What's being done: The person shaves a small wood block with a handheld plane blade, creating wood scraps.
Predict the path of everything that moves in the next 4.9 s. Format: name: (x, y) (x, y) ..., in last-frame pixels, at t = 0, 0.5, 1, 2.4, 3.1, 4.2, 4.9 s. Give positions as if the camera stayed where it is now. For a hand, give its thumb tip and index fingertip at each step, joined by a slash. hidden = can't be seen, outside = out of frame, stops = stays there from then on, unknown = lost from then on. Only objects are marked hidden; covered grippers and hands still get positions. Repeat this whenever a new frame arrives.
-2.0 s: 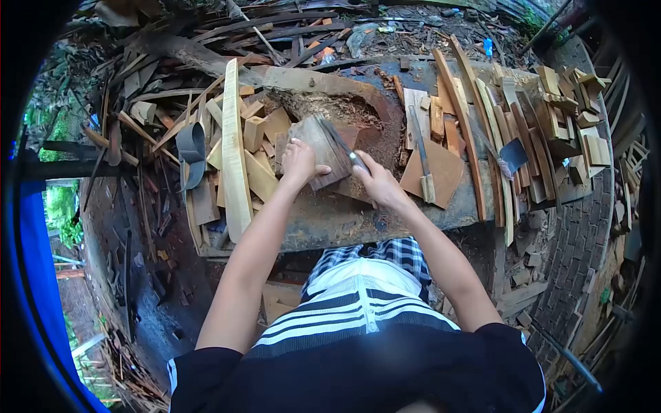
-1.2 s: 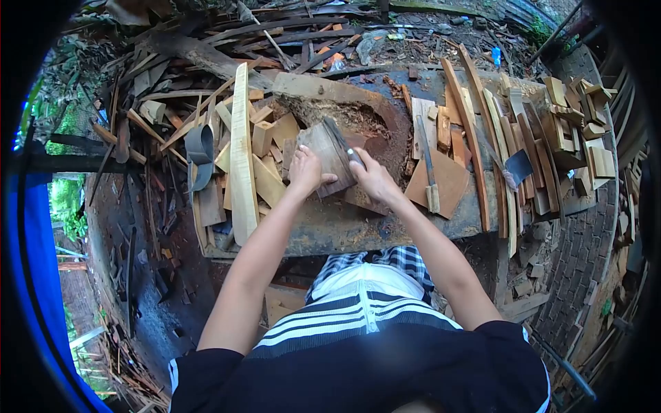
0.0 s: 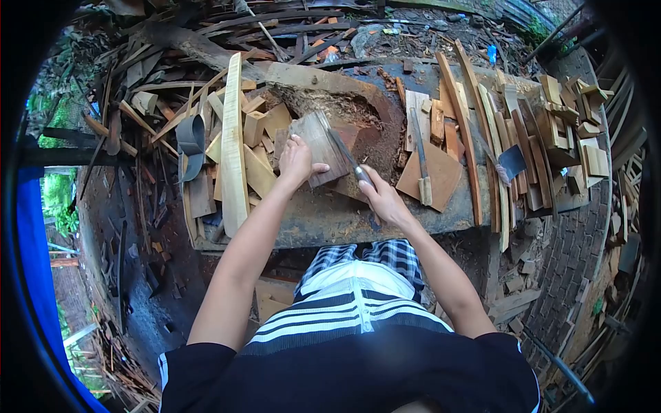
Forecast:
wide flat chisel blade with dark handle: (354, 166) (357, 173) (348, 159) (342, 157) (358, 178) (346, 153) (336, 135)
right hand: (362, 184)/(364, 171) (367, 194)/(370, 173) (356, 182)/(361, 158) (355, 185)/(356, 153) (370, 210)/(372, 177) (355, 172)/(358, 151) (342, 152)/(347, 132)

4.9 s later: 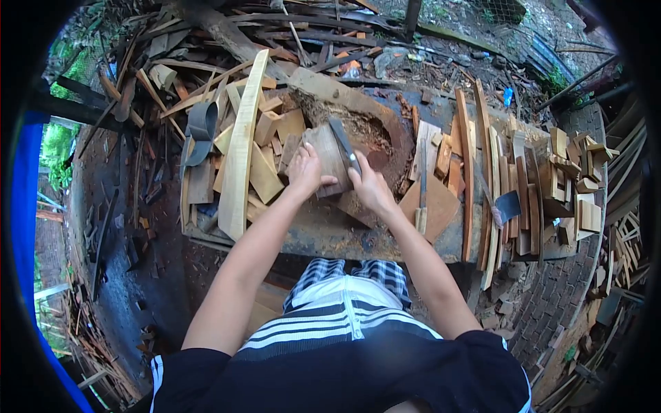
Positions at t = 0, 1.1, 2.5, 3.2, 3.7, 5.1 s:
small grey-brown wood block: (326, 159) (330, 160) (311, 161) (307, 155) hidden (303, 155)
wide flat chisel blade with dark handle: (349, 153) (379, 180) (354, 195) (344, 185) (346, 186) (341, 181)
left hand: (334, 180)/(304, 141) (326, 194)/(319, 140) (298, 173)/(304, 128) (310, 182)/(285, 132) unknown
right hand: (352, 171)/(360, 152) (384, 203)/(390, 183) (371, 224)/(372, 193) (362, 214)/(361, 184) (363, 212)/(362, 182) (358, 206)/(356, 176)

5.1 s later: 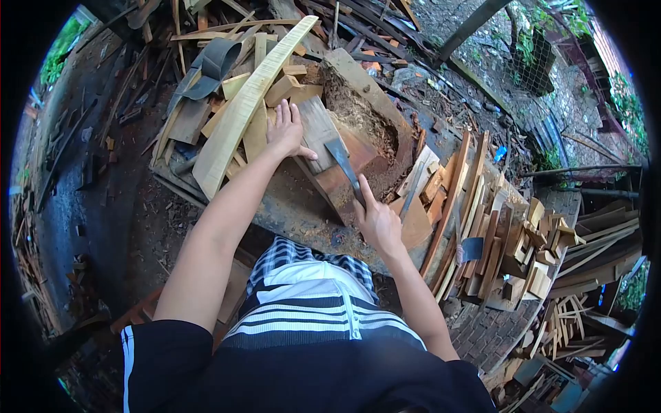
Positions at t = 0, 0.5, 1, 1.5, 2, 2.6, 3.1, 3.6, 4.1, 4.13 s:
wide flat chisel blade with dark handle: (350, 174) (358, 187) (354, 168) (359, 176) (357, 185) (352, 176) (351, 171) (350, 166) (350, 168) (352, 173)
right hand: (358, 203)/(366, 175) (366, 218)/(372, 188) (363, 201)/(370, 173) (368, 206)/(375, 179) (365, 216)/(371, 189) (358, 204)/(365, 179) unknown

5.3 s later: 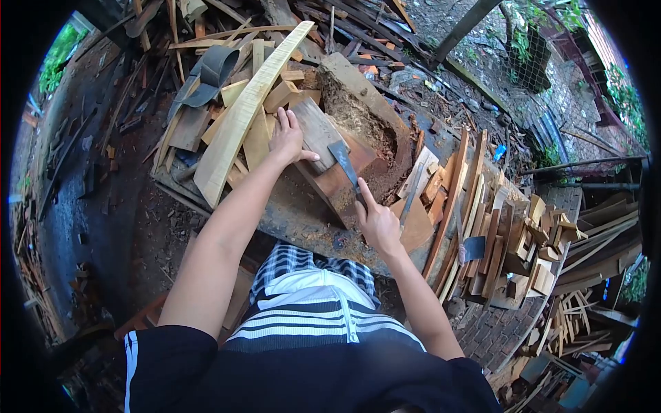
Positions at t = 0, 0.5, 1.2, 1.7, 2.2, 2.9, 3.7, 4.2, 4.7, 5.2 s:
small grey-brown wood block: (317, 134) (317, 135) (317, 136) (318, 136) (317, 136) (317, 136) (315, 139) (318, 132) (284, 124) (298, 117)
wide flat chisel blade with dark handle: (351, 174) (344, 153) (354, 177) (349, 167) (339, 156) (339, 162) (329, 123) (362, 179) (369, 177) (387, 191)
right hand: (359, 203)/(362, 178) (351, 181)/(356, 157) (361, 207)/(366, 181) (356, 195)/(360, 171) (347, 182)/(352, 159) (345, 191)/(350, 166) (333, 145)/(340, 123) (364, 207)/(375, 184) (369, 206)/(379, 184) (386, 220)/(399, 200)

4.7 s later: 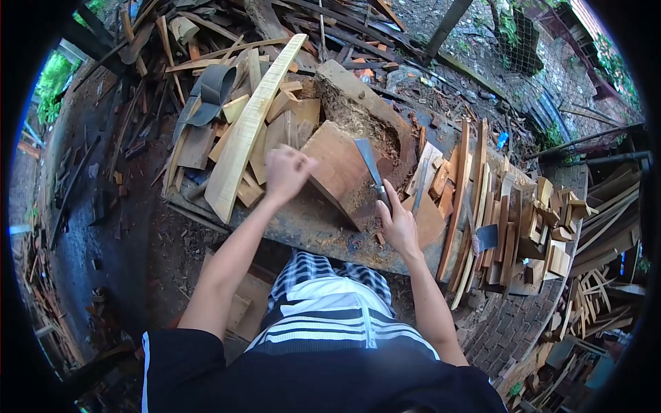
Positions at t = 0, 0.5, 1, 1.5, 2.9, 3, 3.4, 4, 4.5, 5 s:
small grey-brown wood block: (288, 134) (301, 126) (340, 151) (344, 153) (342, 153) (343, 153) (344, 152) hidden hidden hidden
wide flat chisel blade with dark handle: (376, 177) (395, 188) (368, 182) (355, 180) (354, 184) (354, 185) (350, 174) (354, 184) (346, 171) (352, 179)
left hand: (316, 167)/(303, 163) (304, 145)/(282, 135) (356, 196)/(333, 166) (343, 178)/(309, 126) stops
right hand: (379, 204)/(386, 182) (397, 217)/(407, 196) (373, 209)/(384, 184) (365, 208)/(370, 180) (363, 212)/(367, 185) (364, 213)/(368, 186) (359, 202)/(363, 176) (362, 212)/(366, 184) (356, 198)/(359, 172) (361, 208)/(364, 182)

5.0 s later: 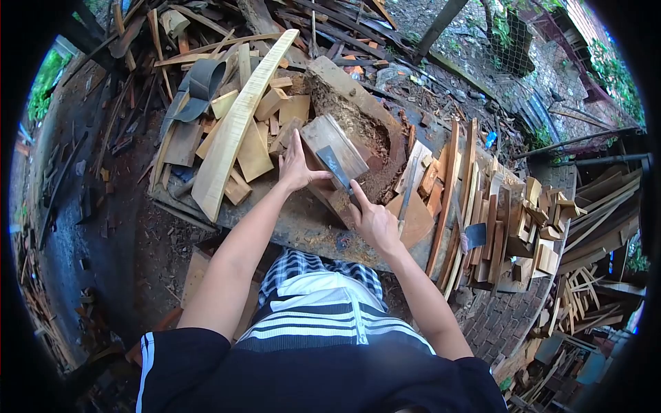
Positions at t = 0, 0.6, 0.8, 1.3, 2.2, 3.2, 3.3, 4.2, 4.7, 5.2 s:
wide flat chisel blade with dark handle: (342, 178) (331, 158) (336, 166) (328, 156) (338, 166) (335, 167) (335, 169) (339, 166) (339, 158) (338, 150)
right hand: (351, 207)/(354, 180) (340, 183)/(344, 158) (343, 192)/(347, 166) (338, 181)/(342, 156) (345, 193)/(350, 167) (342, 196)/(348, 169) (344, 199)/(348, 172) (348, 194)/(352, 171) (348, 185)/(353, 160) (346, 179)/(350, 153)

